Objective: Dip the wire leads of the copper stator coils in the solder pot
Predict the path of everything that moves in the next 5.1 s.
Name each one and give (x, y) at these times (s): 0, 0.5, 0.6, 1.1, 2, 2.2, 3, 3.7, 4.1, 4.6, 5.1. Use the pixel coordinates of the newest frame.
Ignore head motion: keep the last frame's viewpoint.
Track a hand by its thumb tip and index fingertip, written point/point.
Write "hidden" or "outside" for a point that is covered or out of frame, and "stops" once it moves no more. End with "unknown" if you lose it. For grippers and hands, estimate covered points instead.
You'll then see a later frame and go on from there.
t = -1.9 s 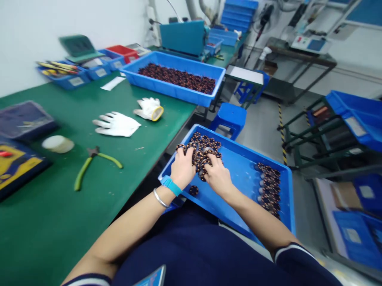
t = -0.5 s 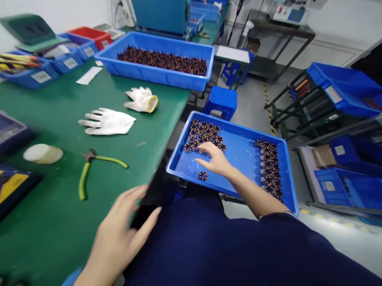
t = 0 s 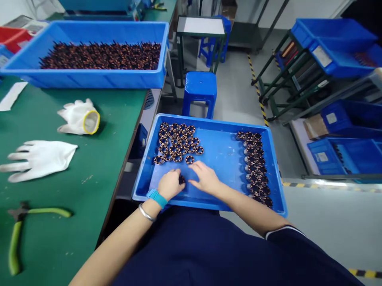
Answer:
bunch of copper stator coils: (178, 151) (182, 158) (182, 159) (180, 161) (191, 164) (190, 164) (183, 163) (148, 167) outside outside hidden
left hand: (182, 183)/(180, 176) (185, 170)/(175, 148) (185, 170)/(175, 149) (183, 172)/(174, 154) (187, 175)/(180, 162) (186, 185)/(180, 163) (177, 172)/(179, 160) (136, 185)/(134, 163) outside outside (109, 252)/(98, 233)
right hand: (190, 181)/(188, 167) (187, 167)/(188, 147) (187, 169)/(185, 148) (185, 171)/(181, 152) (190, 174)/(187, 162) (190, 174)/(186, 162) (190, 181)/(185, 162) (162, 187)/(146, 163) outside outside (149, 197)/(145, 173)

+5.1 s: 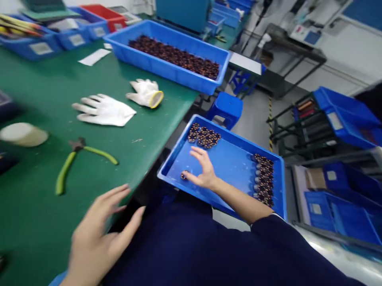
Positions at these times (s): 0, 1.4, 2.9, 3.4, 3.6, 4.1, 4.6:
bunch of copper stator coils: (204, 136) (206, 137) (202, 140) (201, 142) (202, 145) (203, 152) (203, 157)
left hand: (151, 200)/(146, 182) (205, 153)/(204, 128) (200, 149)/(199, 134) (200, 152)/(200, 136) (199, 150)/(198, 137) (202, 161)/(201, 143) (202, 169)/(198, 146)
right hand: (183, 173)/(187, 152) (205, 149)/(211, 133) (201, 149)/(207, 139) (204, 154)/(207, 141) (203, 157)/(207, 144) (203, 165)/(206, 154) (205, 170)/(207, 158)

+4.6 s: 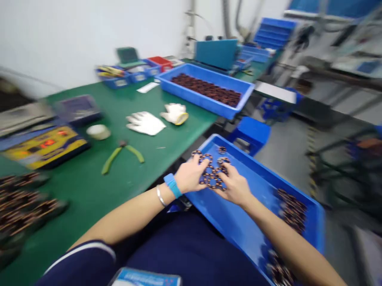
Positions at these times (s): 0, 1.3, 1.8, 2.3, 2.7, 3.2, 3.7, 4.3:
single copper stator coil: (222, 149) (222, 149) (222, 149) (230, 226) (246, 218) (258, 198) (261, 189) (252, 214)
shallow blue plastic tray: (254, 207) (254, 207) (254, 207) (233, 190) (243, 184) (249, 173) (248, 167) (243, 185)
right hand: (212, 186)/(217, 175) (207, 157)/(214, 147) (219, 151)/(220, 150) (221, 228)/(226, 224) (241, 221)/(243, 219) (251, 200)/(255, 199) (255, 189)/(259, 191) (246, 213)/(249, 217)

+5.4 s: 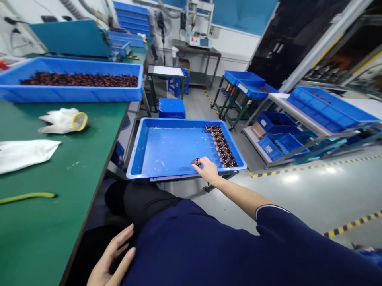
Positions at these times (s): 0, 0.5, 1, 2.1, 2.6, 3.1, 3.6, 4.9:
single copper stator coil: (196, 162) (153, 197) outside outside stops
shallow blue plastic tray: (182, 148) (133, 152) outside stops
left hand: (133, 247)/(134, 226) outside outside unknown

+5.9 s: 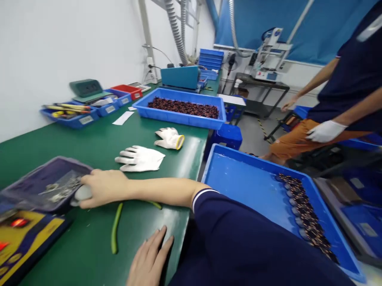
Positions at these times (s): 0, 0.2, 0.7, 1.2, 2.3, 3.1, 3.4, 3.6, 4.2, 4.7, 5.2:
small round white jar: (83, 194) (87, 191) (83, 195) (88, 201) (89, 205) stops
left hand: (166, 266)/(173, 237) (166, 270)/(177, 240) (171, 268)/(178, 240) (176, 270)/(177, 242) (175, 255)/(177, 243) (177, 252)/(178, 240) (177, 254)/(178, 240) (177, 254)/(179, 240) (182, 244)/(184, 231) (180, 244)/(183, 232) (177, 238)/(175, 223)
right hand: (76, 204)/(85, 188) (73, 203)/(80, 188) (74, 208)/(76, 194) (84, 216)/(79, 197) outside outside outside outside outside outside outside

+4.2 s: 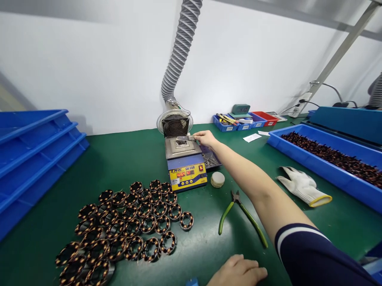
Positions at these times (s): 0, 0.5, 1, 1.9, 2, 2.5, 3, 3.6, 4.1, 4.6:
single copper stator coil: (186, 221) (186, 221) (186, 221) (186, 221) (186, 221) (186, 221) (186, 221) (186, 221) (193, 224) (206, 245)
thin metal scraper: (189, 138) (191, 142) (190, 141) (188, 146) (189, 145) (190, 148) (219, 155) (187, 162) stops
left hand: outside outside (259, 285)/(265, 270) outside outside outside outside outside (214, 272)/(213, 257) (199, 242)/(201, 243)
right hand: (191, 137)/(191, 137) (194, 142)/(194, 141) (195, 140)/(193, 139) (192, 146)/(193, 147) (192, 146)/(193, 147) (194, 148)/(195, 149) (226, 154)/(223, 154) (200, 177)/(197, 172) (188, 235)/(189, 219) (209, 252)/(201, 240)

